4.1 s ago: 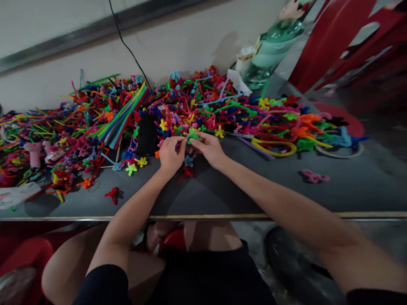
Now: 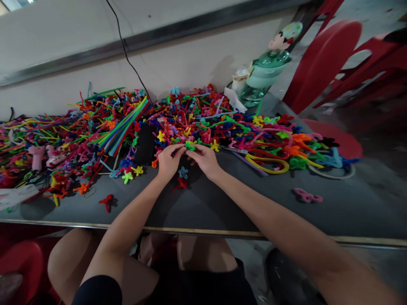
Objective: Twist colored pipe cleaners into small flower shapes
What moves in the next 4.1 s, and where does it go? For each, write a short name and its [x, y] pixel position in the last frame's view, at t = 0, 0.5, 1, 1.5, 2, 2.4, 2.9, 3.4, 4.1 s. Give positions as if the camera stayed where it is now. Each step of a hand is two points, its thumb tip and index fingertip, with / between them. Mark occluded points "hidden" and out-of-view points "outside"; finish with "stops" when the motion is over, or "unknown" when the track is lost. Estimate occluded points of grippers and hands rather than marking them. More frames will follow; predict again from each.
left hand: [184, 148]/[186, 146] [185, 149]/[183, 149] [184, 148]/[186, 150] [181, 148]/[182, 150] [181, 148]/[183, 144] [181, 149]/[182, 149] [184, 151]/[184, 152] [184, 147]/[184, 150] [188, 149]/[185, 156]

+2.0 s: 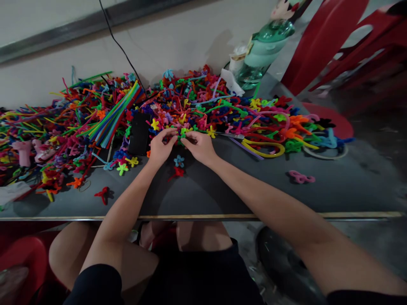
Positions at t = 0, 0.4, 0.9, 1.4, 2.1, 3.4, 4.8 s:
left hand: [175, 137]/[178, 132] [176, 137]/[177, 138] [179, 139]/[178, 141] [178, 135]/[179, 138] [183, 137]/[180, 145] [178, 138]/[181, 139] [182, 145]/[181, 151]
right hand: [181, 139]/[181, 140] [182, 139]/[182, 139] [183, 140]/[182, 139] [182, 135]/[180, 132] [182, 136]/[187, 141] [183, 136]/[183, 143] [180, 143]/[197, 148]

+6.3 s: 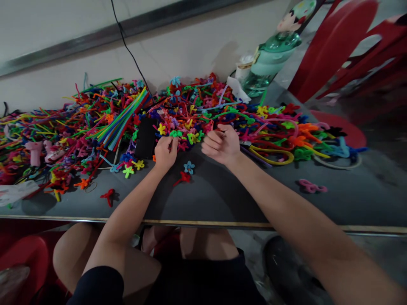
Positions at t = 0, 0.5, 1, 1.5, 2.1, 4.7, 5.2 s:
green pipe cleaner flower: [176, 135] [186, 138] [188, 141] [187, 140] [190, 145] hidden [200, 146]
left hand: [177, 138]/[179, 143] [182, 143]/[182, 149] [184, 144]/[185, 146] [184, 143]/[183, 149] [188, 147]/[184, 154] [158, 140]/[162, 137] [170, 145]/[173, 137]
right hand: [215, 128]/[213, 140] [199, 131]/[201, 145] [186, 144]/[189, 148] [188, 147]/[187, 142] [185, 152]/[183, 136] [116, 99]/[116, 104] [184, 73]/[173, 86]

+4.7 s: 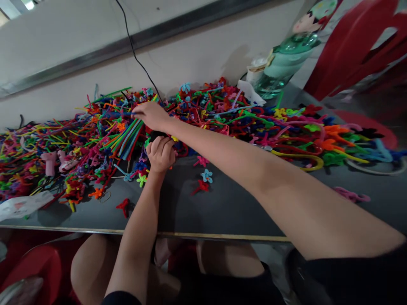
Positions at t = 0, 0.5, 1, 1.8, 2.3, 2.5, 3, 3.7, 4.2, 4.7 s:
dark blue pipe cleaner: hidden [178, 158] [192, 171] [240, 125] [230, 145] [215, 147] [210, 150] [211, 151] [215, 164] [210, 159]
light blue pipe cleaner flower: [207, 176] [207, 176] [209, 174] [212, 169] hidden hidden hidden hidden hidden hidden
left hand: [173, 147]/[176, 144] [186, 152]/[189, 144] [172, 142]/[177, 139] [218, 180]/[224, 157] [203, 152]/[202, 151] [209, 154]/[211, 157] [204, 154]/[209, 149] [200, 153]/[208, 146] [207, 163]/[209, 163] [205, 154]/[203, 166]
right hand: [131, 108]/[130, 113] [209, 80]/[195, 94] [188, 173]/[183, 171] [238, 128]/[227, 125] [216, 148]/[207, 146] [221, 143]/[212, 141] [211, 154]/[204, 153] [212, 155]/[212, 159] [217, 170]/[217, 172] [211, 160]/[208, 162]

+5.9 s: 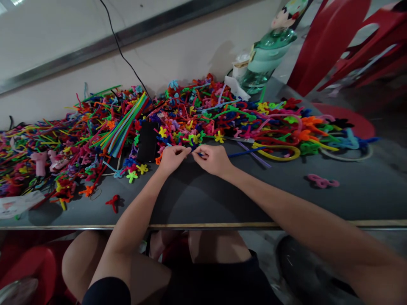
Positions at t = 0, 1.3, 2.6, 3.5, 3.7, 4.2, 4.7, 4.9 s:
dark blue pipe cleaner: [198, 154] [193, 147] [195, 151] [192, 148] [192, 150] [193, 155] [191, 150] [192, 149]
left hand: [190, 149]/[187, 157] [188, 146]/[188, 149] [185, 151]/[193, 146] [191, 146]/[189, 151] [192, 154]/[190, 151] [193, 151]/[191, 157] [191, 145]/[193, 145] [191, 147]/[191, 147]
right hand: [193, 155]/[193, 158] [196, 150]/[191, 149] [195, 155]/[197, 156] [197, 151]/[195, 151] [197, 151]/[193, 151] [195, 156]/[195, 157] [194, 151]/[193, 152] [193, 151]/[192, 152]

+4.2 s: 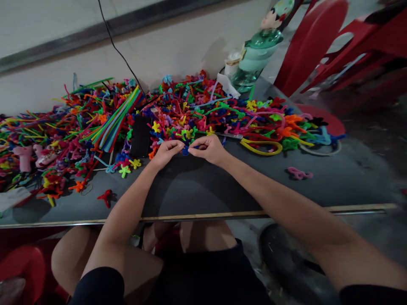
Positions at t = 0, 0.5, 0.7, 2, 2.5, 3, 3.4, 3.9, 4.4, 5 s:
dark blue pipe cleaner: [186, 150] [184, 144] [185, 144] [183, 146] [183, 157] [181, 157] [179, 156] [179, 156] [176, 140] [188, 145]
yellow and red handled scissors: [251, 142] [251, 142] [251, 142] [251, 142] [230, 144] [210, 146] [195, 147] [193, 147] [231, 125] [241, 128]
left hand: [186, 145]/[184, 151] [183, 140]/[186, 141] [184, 142]/[184, 142] [182, 141]/[178, 145] [179, 138]/[176, 141] [177, 136]/[175, 140] [171, 132]/[171, 140] [172, 133]/[171, 141] [174, 133]/[173, 138] [184, 144]/[182, 146]

